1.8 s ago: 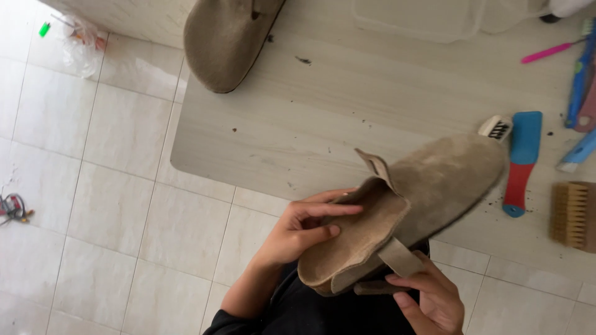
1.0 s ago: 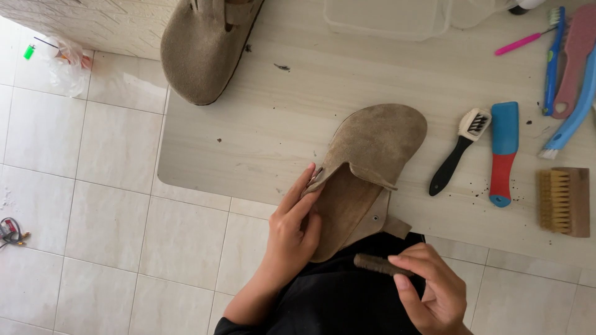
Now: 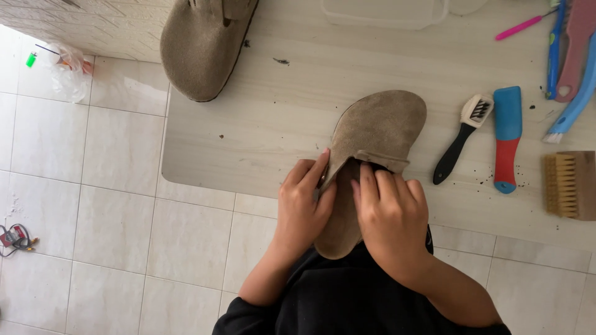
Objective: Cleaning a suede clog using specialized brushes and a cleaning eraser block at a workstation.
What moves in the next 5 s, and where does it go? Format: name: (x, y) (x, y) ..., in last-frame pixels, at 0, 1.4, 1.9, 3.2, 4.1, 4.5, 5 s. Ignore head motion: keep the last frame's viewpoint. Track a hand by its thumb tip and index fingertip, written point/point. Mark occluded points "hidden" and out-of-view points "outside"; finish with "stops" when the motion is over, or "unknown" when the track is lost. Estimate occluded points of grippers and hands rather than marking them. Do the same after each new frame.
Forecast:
taupe suede clog: (371, 163) (377, 161) (398, 146) (396, 136) stops
left hand: (327, 180)/(329, 151) (337, 170)/(335, 152) (357, 151)/(359, 131) (350, 154)/(353, 128) stops
right hand: (356, 176)/(363, 167) (355, 193)/(357, 187) (363, 160)/(377, 154) (364, 175)/(369, 164) (376, 141)/(370, 132) (367, 171)/(370, 162) (371, 187)/(368, 179)

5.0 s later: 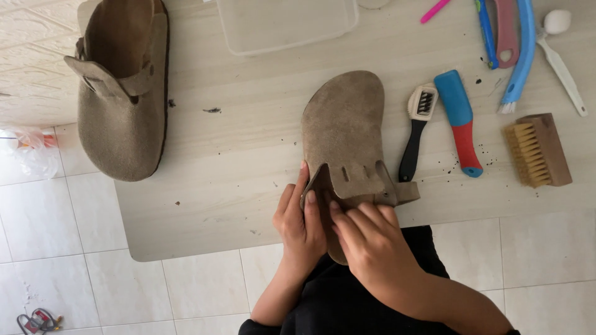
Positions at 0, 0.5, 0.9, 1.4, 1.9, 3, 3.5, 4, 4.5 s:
right hand: (335, 223)/(332, 213) (335, 172)/(327, 170) (332, 216)/(333, 204) (328, 201)/(328, 192) (328, 178)/(326, 170) (341, 201)/(337, 192) (335, 176)/(329, 175) (335, 208)/(328, 207) (332, 199)/(325, 193)

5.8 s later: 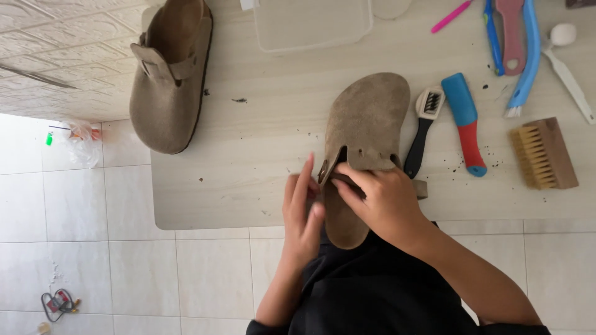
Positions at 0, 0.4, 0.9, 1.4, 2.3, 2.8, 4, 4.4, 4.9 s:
taupe suede clog: (364, 152) (365, 148) (371, 147) (370, 148) (368, 146) (371, 149) (387, 124) stops
left hand: (318, 206)/(308, 159) (377, 225)/(324, 183) (378, 231)/(322, 179) (380, 236)/(324, 178) (377, 230)/(325, 177) (365, 221)/(323, 180) (369, 203)/(327, 144) (372, 199)/(329, 144) (373, 201)/(329, 144)
right hand: (336, 178)/(334, 169) (341, 199)/(335, 196) (337, 187)/(339, 185) (339, 185)/(338, 178) (331, 195)/(332, 190) (330, 216)/(329, 213) (339, 184)/(335, 180) (339, 194)/(341, 195) (344, 195)/(345, 193)

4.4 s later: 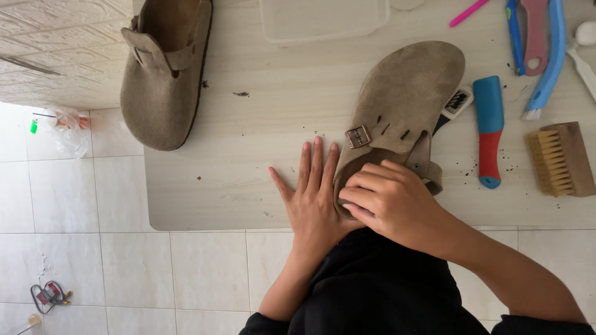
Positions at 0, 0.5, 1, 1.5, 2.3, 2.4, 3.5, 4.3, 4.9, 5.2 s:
right hand: (346, 199)/(348, 199) (350, 199)/(352, 197) (364, 184)/(366, 185) (354, 193)/(357, 194) (347, 198)/(349, 197) (349, 206)/(356, 208) (352, 203)/(352, 205) (367, 183)/(358, 190) (387, 149)/(382, 169) (384, 163)/(375, 173)

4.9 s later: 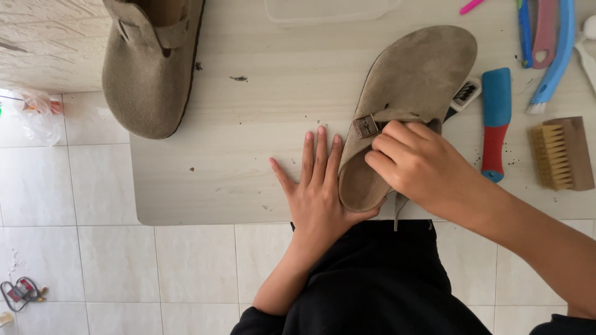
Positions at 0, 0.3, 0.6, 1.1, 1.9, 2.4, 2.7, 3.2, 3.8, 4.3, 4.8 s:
taupe suede clog: (406, 112) (408, 110) (409, 114) (410, 119) (407, 120) (412, 122) (409, 121) (418, 134) (403, 133) stops
brown cleaning eraser block: hidden hidden (420, 169) (462, 199) (466, 198) (466, 201) (455, 214) (476, 244) (471, 274) (455, 252) (448, 258)
left hand: (390, 204)/(338, 136) (390, 203)/(338, 136) (392, 211)/(354, 150) (369, 192)/(373, 196) (364, 197)/(367, 205) (352, 166)/(336, 142) (373, 145)/(362, 110) (404, 173)/(392, 157) (483, 273)/(488, 275) (430, 242)/(437, 251) (290, 251)/(271, 243)
right hand: (393, 142)/(387, 163) (389, 157)/(380, 167) (410, 165)/(410, 167) (447, 202)/(451, 196) (450, 198)/(454, 195) (455, 201)/(457, 190) (471, 209)/(445, 204) (492, 232)/(455, 227) (489, 278)/(447, 270) (469, 259)/(432, 252) (441, 261)/(441, 242)

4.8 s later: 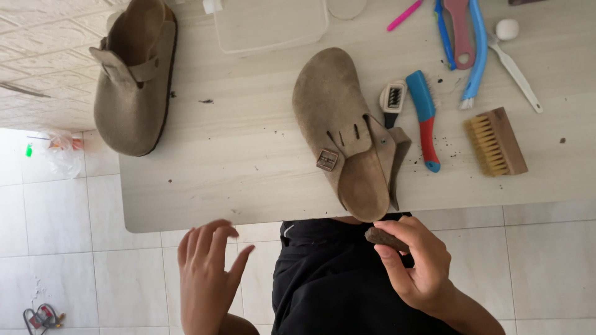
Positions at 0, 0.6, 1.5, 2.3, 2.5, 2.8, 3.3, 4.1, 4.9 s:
brown cleaning eraser block: (386, 240) (382, 247) (387, 251) (414, 218) (410, 217) (425, 226) (401, 212) (381, 171) (359, 184)
left hand: (252, 246)/(235, 239) (358, 232)/(355, 230) (359, 236)/(356, 241) (293, 220)/(291, 237) (284, 224)/(273, 220) (330, 187)/(315, 171) (331, 145)/(328, 144) (343, 117)/(338, 127) (352, 173)/(337, 155)
right hand: (381, 243)/(380, 226) (363, 239)/(372, 228) (364, 254)/(372, 242) (414, 227)/(402, 223) (410, 224)/(398, 221) (418, 226)/(421, 224) (400, 217)/(404, 213) (375, 167)/(379, 158) (362, 187)/(363, 186)

